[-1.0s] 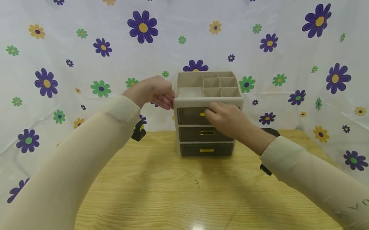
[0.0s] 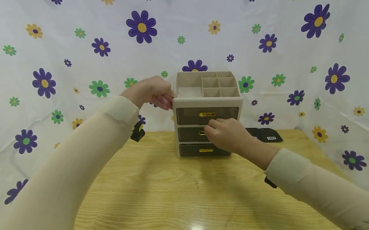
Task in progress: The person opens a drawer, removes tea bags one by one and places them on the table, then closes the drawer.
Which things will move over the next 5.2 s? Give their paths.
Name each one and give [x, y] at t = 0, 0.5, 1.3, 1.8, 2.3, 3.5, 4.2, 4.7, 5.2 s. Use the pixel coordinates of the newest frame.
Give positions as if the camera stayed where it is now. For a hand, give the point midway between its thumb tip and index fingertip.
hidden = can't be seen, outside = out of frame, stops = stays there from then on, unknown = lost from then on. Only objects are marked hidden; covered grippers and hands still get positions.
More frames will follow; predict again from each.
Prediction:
translucent gray drawer with gold handle: [204, 134] [204, 134] [206, 137] [207, 147] [208, 156] [210, 164] stops
black tea bag sachet: hidden hidden hidden [218, 134] [218, 134] [216, 144] [214, 145] [218, 142] [231, 126]
right hand: [200, 130] [200, 131] [200, 133] [202, 141] [202, 151] [204, 145] [204, 147] [208, 138] [226, 125]

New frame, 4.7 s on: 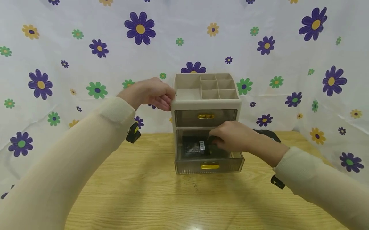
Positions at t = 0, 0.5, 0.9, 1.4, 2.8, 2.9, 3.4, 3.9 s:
black tea bag sachet: [217, 144] [230, 128] [250, 131] [255, 140] [257, 153] stops
right hand: [206, 140] [224, 127] [240, 123] [248, 138] [255, 156] [254, 155] [242, 131] [206, 140]

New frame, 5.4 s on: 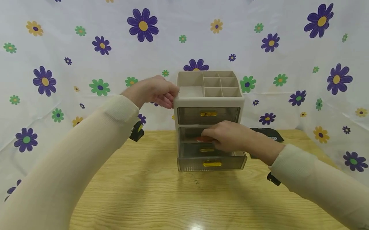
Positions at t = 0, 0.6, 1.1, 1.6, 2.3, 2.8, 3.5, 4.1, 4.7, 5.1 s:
translucent gray drawer with gold handle: [212, 164] [212, 164] [212, 164] [212, 164] [212, 164] [212, 164] [212, 164] [211, 163] [210, 159] [209, 151]
black tea bag sachet: [205, 139] [234, 129] [269, 132] [283, 138] [273, 146] [278, 151] stops
right hand: [202, 140] [228, 132] [258, 131] [268, 137] [260, 145] [261, 148] [234, 135] [211, 164] [209, 158] [208, 150]

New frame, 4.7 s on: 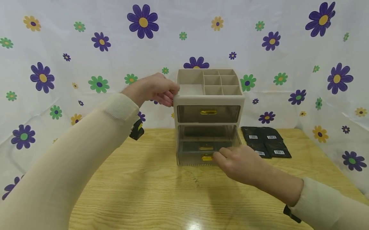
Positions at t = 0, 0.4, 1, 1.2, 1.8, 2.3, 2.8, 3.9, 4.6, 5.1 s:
translucent gray drawer with gold handle: [210, 158] [209, 150] [208, 138] [207, 134] stops
translucent gray drawer with gold handle: [206, 148] [206, 148] [206, 148] [206, 148] [206, 148] [206, 148] [206, 149] [208, 168] [209, 175] [209, 174]
right hand: [209, 156] [208, 148] [205, 136] [204, 133] [200, 142] [201, 146] [200, 145] [204, 163] [204, 171] [209, 149]

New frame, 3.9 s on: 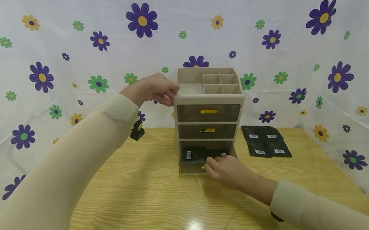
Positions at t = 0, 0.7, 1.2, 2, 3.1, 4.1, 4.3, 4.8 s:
black tea bag sachet: [218, 154] [218, 154] [218, 154] [216, 160] [248, 147] [261, 169] [261, 168] [266, 167]
right hand: [204, 162] [204, 170] [209, 149] [211, 158] [243, 144] [247, 170] [246, 168] [230, 143]

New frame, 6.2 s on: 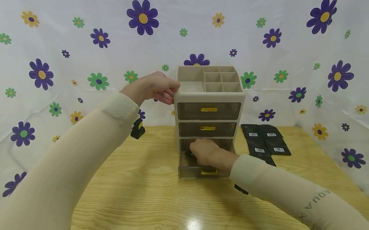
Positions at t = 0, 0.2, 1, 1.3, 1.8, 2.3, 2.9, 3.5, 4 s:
black tea bag sachet: [191, 153] [192, 153] [224, 145] [254, 146] [286, 154] [288, 163] stops
right hand: [191, 155] [193, 155] [222, 144] [251, 144] [281, 153] [280, 163] [260, 152] [215, 167] [213, 171]

